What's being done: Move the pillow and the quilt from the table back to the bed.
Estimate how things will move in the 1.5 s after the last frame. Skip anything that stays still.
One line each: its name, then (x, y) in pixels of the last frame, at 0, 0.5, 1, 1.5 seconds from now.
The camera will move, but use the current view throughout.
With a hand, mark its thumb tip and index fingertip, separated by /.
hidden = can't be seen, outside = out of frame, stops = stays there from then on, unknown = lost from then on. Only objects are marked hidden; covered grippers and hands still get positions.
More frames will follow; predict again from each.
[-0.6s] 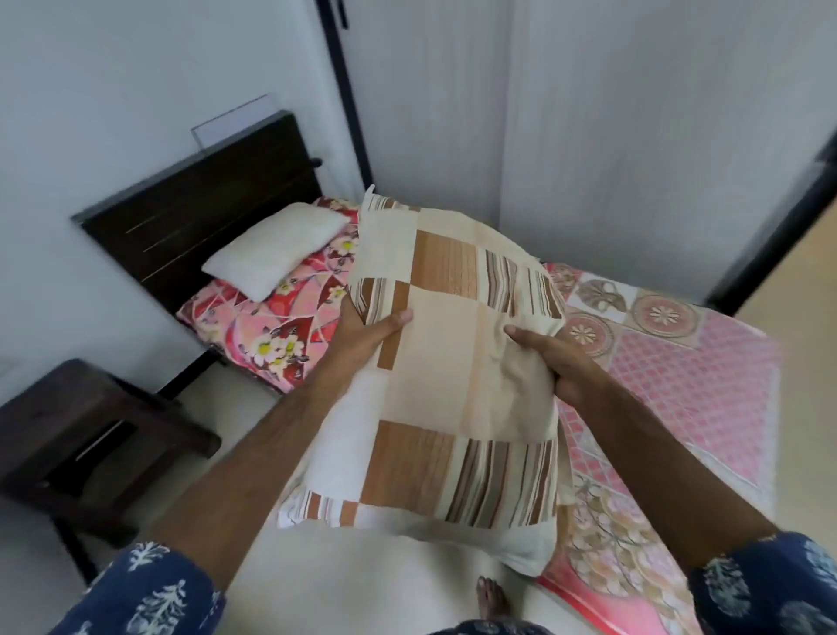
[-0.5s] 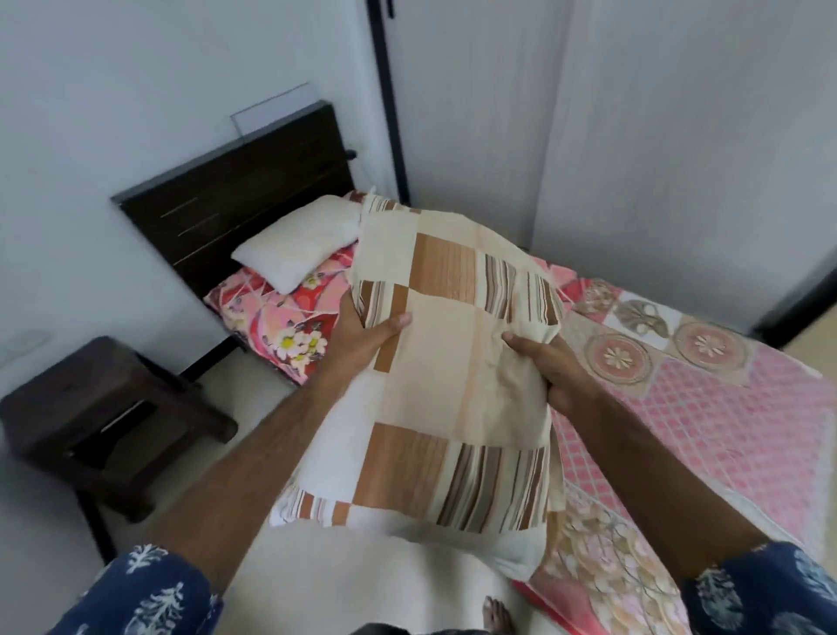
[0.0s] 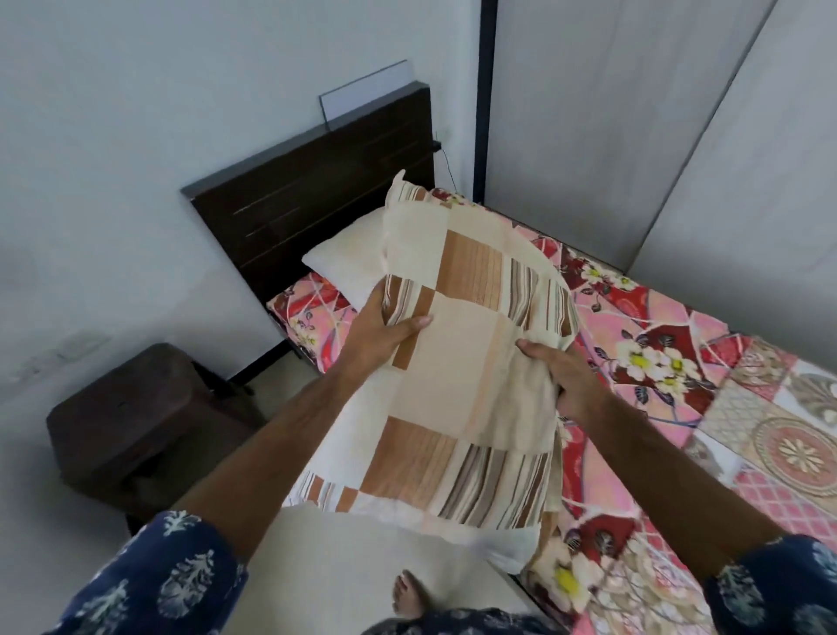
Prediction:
beige and brown patchwork pillow: (445, 371) (401, 248) (421, 245) (423, 258)
left hand: (433, 314)/(405, 281) (397, 206)/(389, 191) (408, 222)/(408, 205) (408, 250)/(415, 235)
right hand: (515, 346)/(521, 337) (449, 253)/(453, 254) (443, 259)/(463, 264) (436, 275)/(452, 257)

